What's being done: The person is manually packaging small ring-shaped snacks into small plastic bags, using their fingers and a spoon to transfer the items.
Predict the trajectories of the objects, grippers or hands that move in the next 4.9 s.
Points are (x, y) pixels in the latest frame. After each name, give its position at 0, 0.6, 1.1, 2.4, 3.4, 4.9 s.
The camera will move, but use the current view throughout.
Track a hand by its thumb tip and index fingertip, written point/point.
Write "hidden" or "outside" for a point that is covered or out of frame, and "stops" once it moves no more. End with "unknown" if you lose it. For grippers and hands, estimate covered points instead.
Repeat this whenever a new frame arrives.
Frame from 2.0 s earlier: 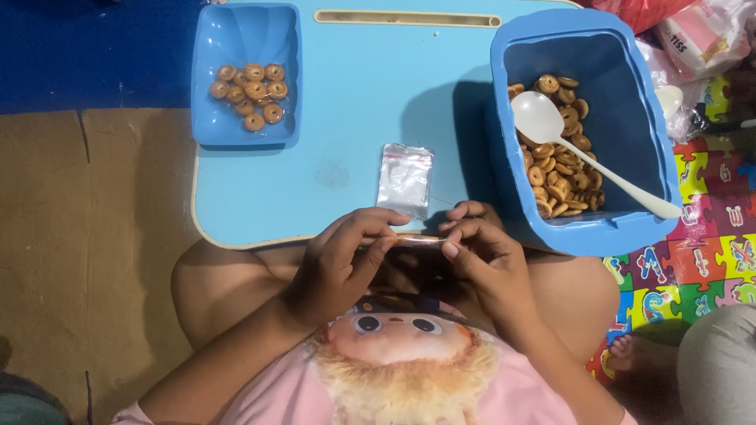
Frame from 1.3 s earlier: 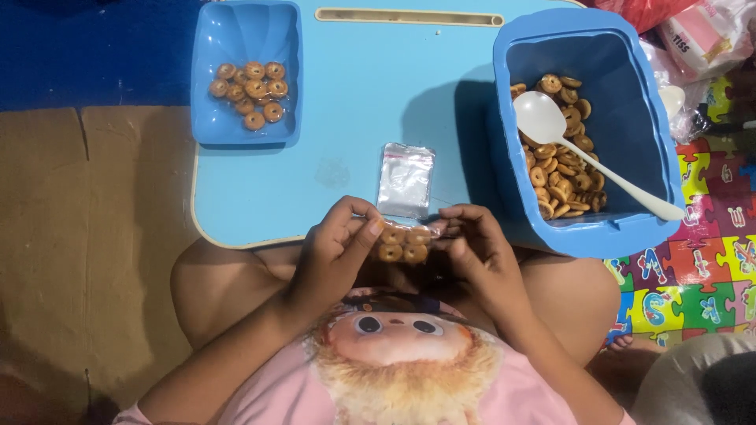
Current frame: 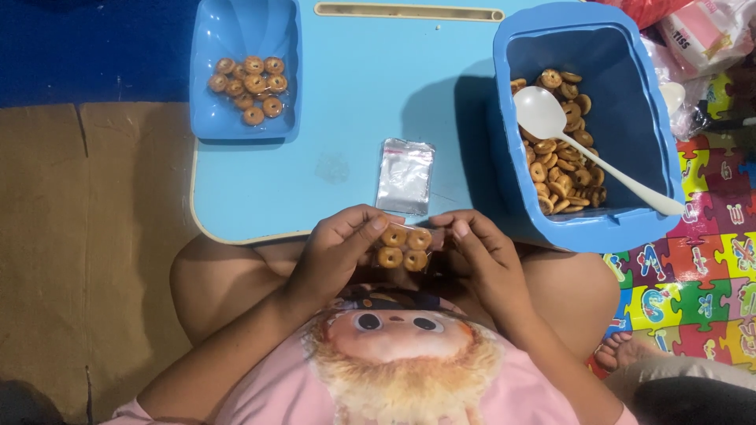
small clear bag filled with ring snacks: (404, 247) (405, 256) (406, 244) (251, 101) stops
small clear plastic bag: hidden hidden hidden hidden (400, 191) (454, 250)
left hand: (384, 219)/(399, 227) (397, 228)/(407, 228) (398, 243)/(401, 219) (378, 195)/(386, 187) (403, 191)/(399, 199) (391, 247)/(429, 215)
right hand: (456, 224)/(434, 225) (428, 238)/(426, 242) (422, 246)/(424, 226) (431, 221)/(428, 209) (427, 225)/(405, 216) (493, 251)/(530, 239)

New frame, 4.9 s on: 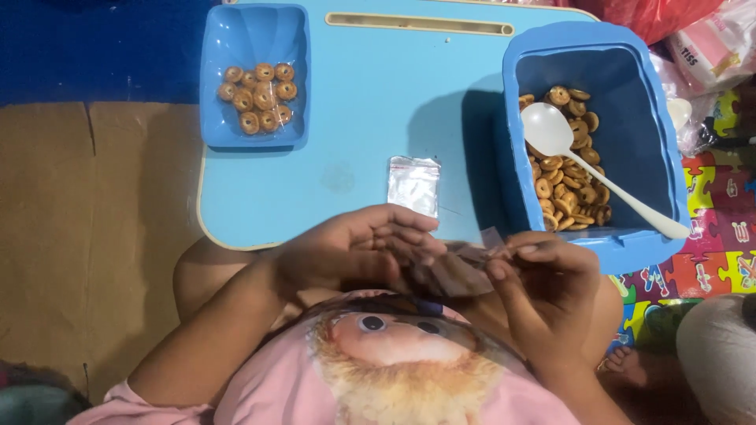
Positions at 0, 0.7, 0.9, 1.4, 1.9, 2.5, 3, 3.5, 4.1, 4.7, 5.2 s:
small clear plastic bag: (458, 267) (421, 270) (422, 275) (421, 280) (437, 329) (425, 286) (363, 191) (393, 197) (320, 212) (297, 211) (277, 190)
stack of empty plastic bags: (413, 189) (413, 189) (413, 189) (413, 189) (413, 189) (413, 189) (413, 189) (410, 193) (339, 199) (309, 185) (301, 193)
large blue tub of ring snacks: (592, 148) (592, 148) (592, 148) (592, 148) (592, 148) (592, 148) (588, 147) (560, 153) (494, 168) (456, 186) (446, 195)
left hand: (396, 264)/(434, 230) (406, 250)/(394, 202) (417, 278)/(410, 217) (425, 312)/(426, 231) (416, 314)/(449, 287) (412, 268)/(413, 260) (343, 187)/(347, 188) (382, 194)/(379, 200) (305, 208)/(302, 213) (288, 207)/(298, 202) (248, 194)/(252, 197)
right hand: (497, 268)/(535, 258) (434, 297)/(450, 255) (471, 286)/(465, 239) (453, 284)/(442, 262) (466, 333)/(464, 339) (491, 351)/(520, 329) (518, 247)/(542, 223) (531, 263)/(523, 238) (482, 288)/(496, 250) (515, 287)/(501, 261) (579, 195)/(588, 165)

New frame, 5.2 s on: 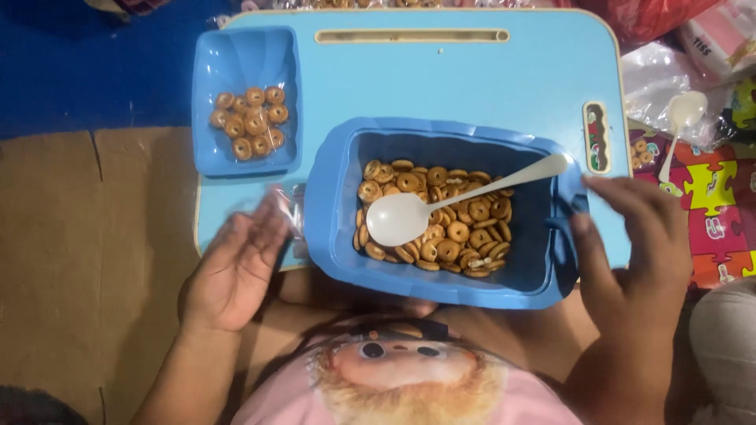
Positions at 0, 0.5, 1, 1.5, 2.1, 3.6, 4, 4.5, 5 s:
small clear plastic bag: (272, 215) (325, 100) (363, 115) (368, 120) (355, 113) (362, 138) (360, 134) (359, 132) (354, 134)
long white plastic spoon: (454, 201) (445, 208) (493, 174) (461, 181) (454, 188) (476, 210) (440, 232) (481, 212) (523, 195)
left hand: (243, 221)/(247, 223) (300, 112)/(304, 114) (337, 125)/(326, 127) (342, 126)/(323, 133) (330, 116)/(326, 125) (342, 135)/(325, 145) (342, 137)/(326, 147) (336, 133)/(324, 143) (333, 133)/(316, 145)
right hand: (584, 214)/(592, 181) (546, 195)/(564, 171) (557, 171)/(532, 177) (512, 184)/(492, 195) (508, 176)/(483, 181) (545, 189)/(515, 202) (520, 217)/(492, 230) (560, 182)/(528, 201) (620, 201)/(580, 196)

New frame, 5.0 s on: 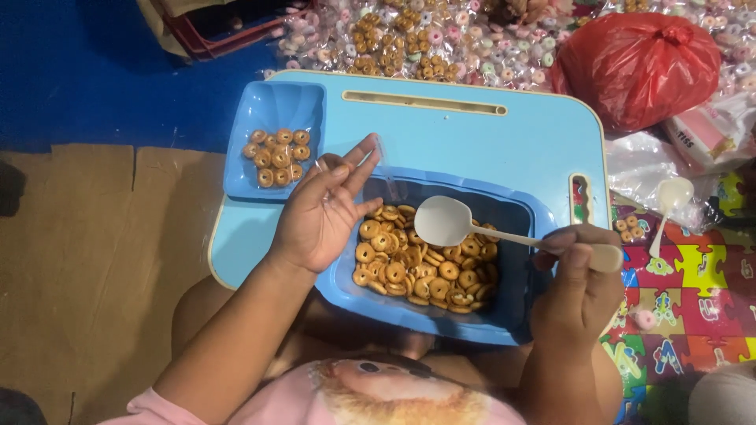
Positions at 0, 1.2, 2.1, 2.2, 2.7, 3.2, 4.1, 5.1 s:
small clear plastic bag: (365, 171) (368, 161) (372, 161) (376, 164) (382, 165) (416, 209) (419, 222) (407, 219)
long white plastic spoon: (501, 235) (498, 244) (505, 242) (518, 242) (537, 228) (564, 232) (543, 259) (562, 269)
single brown ring snack: hidden hidden (404, 241) (411, 232) (448, 211) (470, 189) (451, 226) (404, 214)
left hand: (348, 169)/(332, 177) (348, 164)/(334, 173) (350, 167)/(342, 171) (355, 167)/(349, 173) (364, 166)/(361, 169) (393, 209)/(394, 211) (400, 212)/(415, 210) (402, 218)/(417, 201)
right hand: (584, 249)/(555, 245) (574, 238)/(543, 243) (616, 234)/(576, 240) (643, 243)/(599, 252) (669, 266)/(623, 254) (692, 343)/(663, 297) (632, 355)/(629, 320) (683, 357)/(639, 323)

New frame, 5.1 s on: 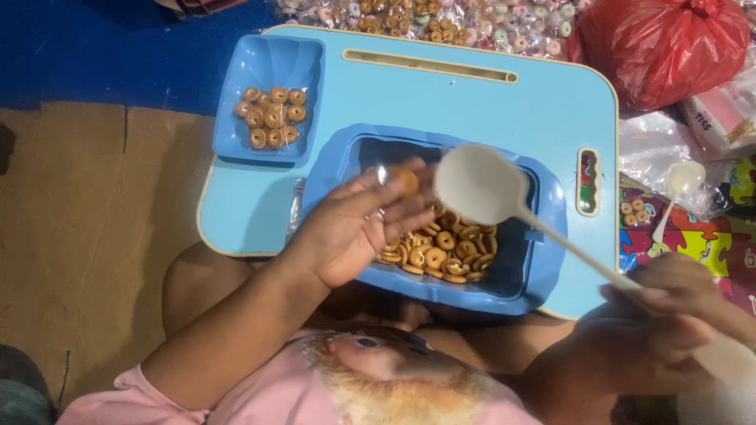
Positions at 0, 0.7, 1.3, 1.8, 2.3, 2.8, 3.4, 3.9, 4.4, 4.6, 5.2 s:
small clear plastic bag: (405, 187) (387, 142) (391, 142) (391, 143) (391, 142) (394, 145) (404, 157) (390, 142) stops
long white plastic spoon: (567, 246) (479, 213) (489, 250) (458, 240) (467, 241) (454, 234) (559, 194) (483, 219) (485, 215) (479, 215) (493, 225)
single brown ring snack: (403, 182) (372, 147) (374, 149) (375, 149) (373, 149) (376, 148) (396, 155) (380, 138) stops
left hand: (400, 186)/(417, 168) (370, 157)/(381, 126) (372, 157)/(386, 130) (374, 159)/(385, 130) (372, 159)/(382, 130) (374, 158)/(387, 130) (393, 169)/(407, 142) (378, 158)/(389, 128) stops
right hand: (692, 339)/(645, 304) (537, 233)/(526, 230) (535, 252)/(540, 255) (500, 239)/(506, 242) (528, 224)/(516, 239) (518, 221)/(508, 231) (662, 208)/(627, 206) (537, 224)/(535, 229) (532, 215)/(541, 218) (534, 213)/(539, 217) (547, 221)/(546, 229)

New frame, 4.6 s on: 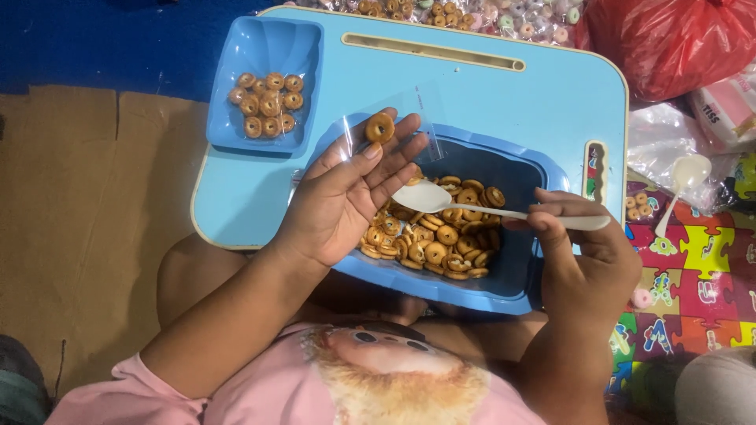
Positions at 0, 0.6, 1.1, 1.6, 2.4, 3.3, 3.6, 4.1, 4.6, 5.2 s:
long white plastic spoon: (484, 210) (499, 221) (470, 215) (516, 213) (470, 222) (484, 214) (471, 215) (459, 219) (472, 220) (472, 209)
right hand: (541, 209)/(547, 213) (557, 218)/(555, 226) (508, 254)/(504, 242) (584, 255)/(559, 240) (518, 243)/(499, 239) (550, 237)/(529, 232) (516, 245)/(500, 235) (501, 250)/(501, 242) (522, 228)/(521, 235) (547, 205)/(526, 214)

